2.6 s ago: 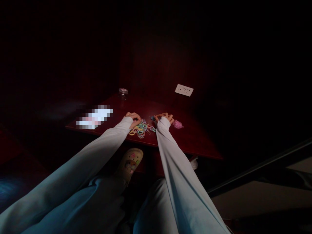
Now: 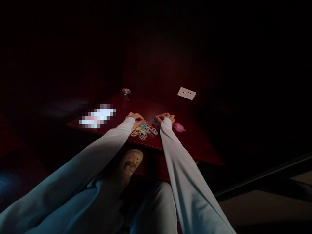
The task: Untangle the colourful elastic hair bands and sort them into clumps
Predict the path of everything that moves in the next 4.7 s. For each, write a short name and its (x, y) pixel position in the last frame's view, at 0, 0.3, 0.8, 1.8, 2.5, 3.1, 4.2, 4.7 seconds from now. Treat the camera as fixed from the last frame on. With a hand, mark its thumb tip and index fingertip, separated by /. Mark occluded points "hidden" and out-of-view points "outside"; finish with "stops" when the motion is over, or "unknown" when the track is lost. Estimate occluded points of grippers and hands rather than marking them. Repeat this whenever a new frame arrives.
left hand: (142, 121)/(143, 122) (143, 121)/(143, 123) (142, 122)/(143, 123) (142, 121)/(143, 123) (140, 116)/(141, 114) (138, 110)/(142, 116) (139, 115)/(142, 120) (139, 116)/(142, 120)
right hand: (156, 115)/(157, 118) (154, 116)/(155, 118) (156, 117)/(155, 116) (156, 120)/(156, 119) (153, 123)/(150, 122) (149, 122)/(145, 121) (143, 134)/(143, 136) (146, 129)/(146, 131)

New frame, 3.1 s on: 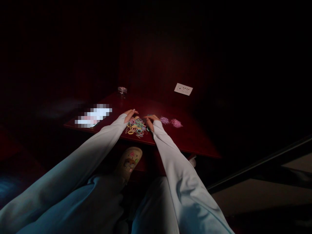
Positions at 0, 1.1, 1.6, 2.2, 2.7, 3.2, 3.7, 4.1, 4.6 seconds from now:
blue hair band: hidden hidden hidden hidden hidden hidden (143, 120) (145, 119) (151, 115)
left hand: (134, 108)/(138, 114) (136, 113)/(139, 117) (136, 113)/(139, 118) (142, 119)/(142, 120) (141, 118)/(141, 122) (141, 118)/(143, 121) (144, 121)/(142, 121) (138, 113)/(139, 118) (138, 115)/(140, 119)
right hand: (145, 119)/(142, 118) (140, 131)/(140, 133) (143, 126)/(144, 128) (143, 124)/(144, 125) (141, 118)/(141, 122) (142, 117)/(143, 121) (142, 120)/(141, 122) (145, 117)/(144, 120) (151, 111)/(152, 115)

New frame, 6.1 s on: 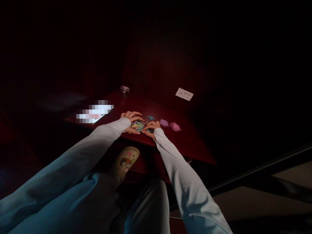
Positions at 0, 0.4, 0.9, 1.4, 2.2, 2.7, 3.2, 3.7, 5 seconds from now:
blue hair band: hidden (145, 130) (153, 117) hidden hidden hidden hidden hidden hidden
left hand: (140, 133)/(143, 122) (140, 131)/(142, 122) (140, 135)/(143, 123) (137, 117)/(141, 116) (137, 118)/(139, 118) stops
right hand: (140, 131)/(141, 131) (142, 128)/(144, 131) (153, 117)/(154, 119) (146, 119)/(145, 118) (138, 131)/(137, 128) (137, 130)/(138, 130) (140, 126)/(141, 126) (144, 123)/(144, 123) (154, 115)/(154, 117)

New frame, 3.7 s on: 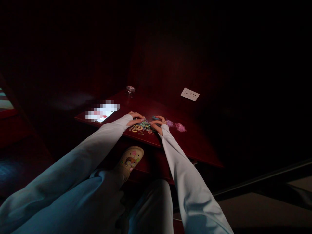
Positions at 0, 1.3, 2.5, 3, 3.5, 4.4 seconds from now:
right hand: (149, 123)/(149, 123) (159, 116)/(159, 117) (158, 122)/(156, 125) (148, 124)/(147, 123) (145, 124)/(145, 125) (158, 111)/(157, 116)

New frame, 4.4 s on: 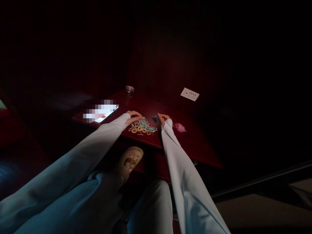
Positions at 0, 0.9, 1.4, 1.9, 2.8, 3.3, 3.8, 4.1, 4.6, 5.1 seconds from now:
blue hair band: hidden (146, 119) (146, 119) (157, 116) hidden hidden hidden hidden hidden hidden
left hand: (141, 117)/(142, 118) (145, 118)/(144, 119) (146, 119)/(144, 121) (142, 116)/(140, 118) (140, 119)/(142, 117) (140, 122)/(144, 118) (141, 119)/(142, 117) (141, 118)/(142, 117) (140, 119)/(142, 119) (145, 123)/(143, 123)
right hand: (158, 111)/(157, 116) (147, 115)/(148, 120) (145, 117)/(146, 120) (156, 112)/(157, 117) (146, 118)/(143, 127) (148, 119)/(144, 126) (144, 121)/(142, 122) (140, 126)/(139, 123) (142, 124)/(143, 124) (143, 122)/(145, 123)

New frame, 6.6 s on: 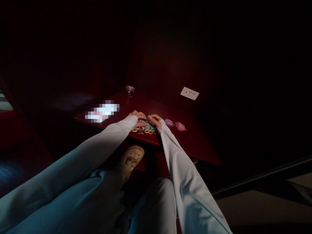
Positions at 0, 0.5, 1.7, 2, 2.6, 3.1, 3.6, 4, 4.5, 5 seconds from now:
tangled pile of colourful hair bands: (144, 128) (146, 128) (139, 125) (136, 126) (135, 124) (137, 124) stops
blue hair band: (148, 118) (155, 118) hidden hidden hidden hidden hidden hidden hidden hidden
left hand: (148, 124)/(147, 122) (147, 123)/(145, 124) (135, 107)/(135, 115) (135, 106)/(136, 115) (135, 109)/(134, 115) (131, 110)/(130, 114) (131, 117)/(135, 117) (132, 121)/(136, 120) (133, 124)/(136, 124) (135, 122)/(136, 121)

